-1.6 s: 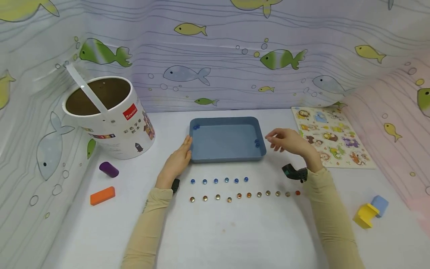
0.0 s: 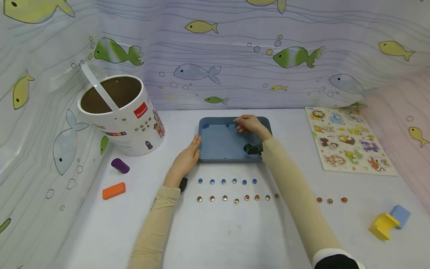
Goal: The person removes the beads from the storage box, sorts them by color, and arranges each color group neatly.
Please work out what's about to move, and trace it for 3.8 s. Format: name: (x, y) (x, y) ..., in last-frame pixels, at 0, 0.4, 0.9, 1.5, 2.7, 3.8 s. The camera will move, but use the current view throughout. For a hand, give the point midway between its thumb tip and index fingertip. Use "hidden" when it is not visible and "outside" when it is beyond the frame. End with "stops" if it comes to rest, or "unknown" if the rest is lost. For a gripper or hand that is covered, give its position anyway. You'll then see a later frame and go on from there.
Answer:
blue glass bead: (237, 125) (230, 125) (223, 127) (236, 131) (267, 173) (266, 180)
blue glass bead: (227, 126) (217, 125) (209, 125) stops
right hand: (232, 120) (230, 121) (219, 127) (231, 131) (263, 178) (264, 168)

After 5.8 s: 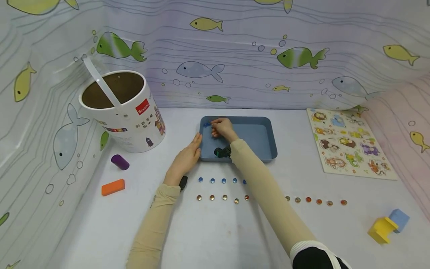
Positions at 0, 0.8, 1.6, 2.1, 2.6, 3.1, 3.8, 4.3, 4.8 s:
blue glass bead: (212, 123) (212, 124) (234, 119) (262, 126) (275, 160) (273, 179) (275, 181) stops
right hand: (207, 125) (208, 123) (229, 120) (258, 128) (274, 161) (272, 180) (271, 179) (266, 161) (247, 143)

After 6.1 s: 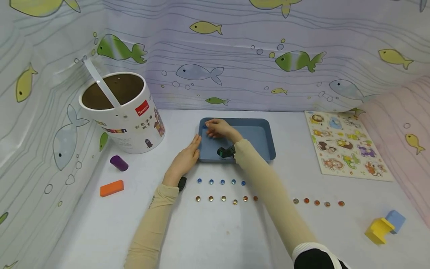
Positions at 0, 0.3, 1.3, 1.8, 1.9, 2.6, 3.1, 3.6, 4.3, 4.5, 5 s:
blue glass bead: (207, 125) (208, 124) (224, 123) (252, 130) (257, 133) (277, 173) (281, 182) stops
right hand: (201, 124) (203, 126) (221, 124) (250, 131) (255, 136) (277, 174) (277, 183) (277, 184) (268, 158) (255, 147) (226, 126)

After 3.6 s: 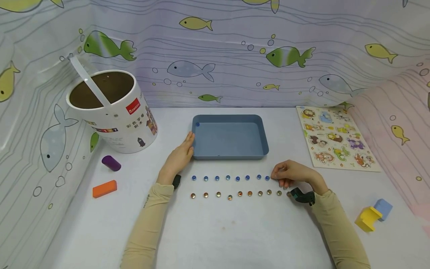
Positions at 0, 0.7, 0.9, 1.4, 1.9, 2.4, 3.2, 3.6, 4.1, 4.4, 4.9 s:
blue glass bead: (197, 124) (197, 124) (197, 124) (197, 124) (197, 124) (197, 124) (197, 123) (198, 123) (204, 129) (215, 125) (244, 120)
right hand: (270, 179) (261, 153) (248, 143) (218, 123) (201, 121) (196, 121) (193, 124) (194, 123) (201, 133) (211, 128) (242, 121)

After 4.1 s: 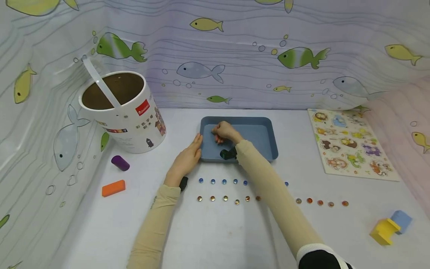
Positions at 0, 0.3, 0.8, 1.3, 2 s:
blue glass bead: (212, 131) (223, 127) (253, 123) (284, 148) (292, 182)
right hand: (209, 134) (219, 130) (251, 123) (282, 150) (288, 183)

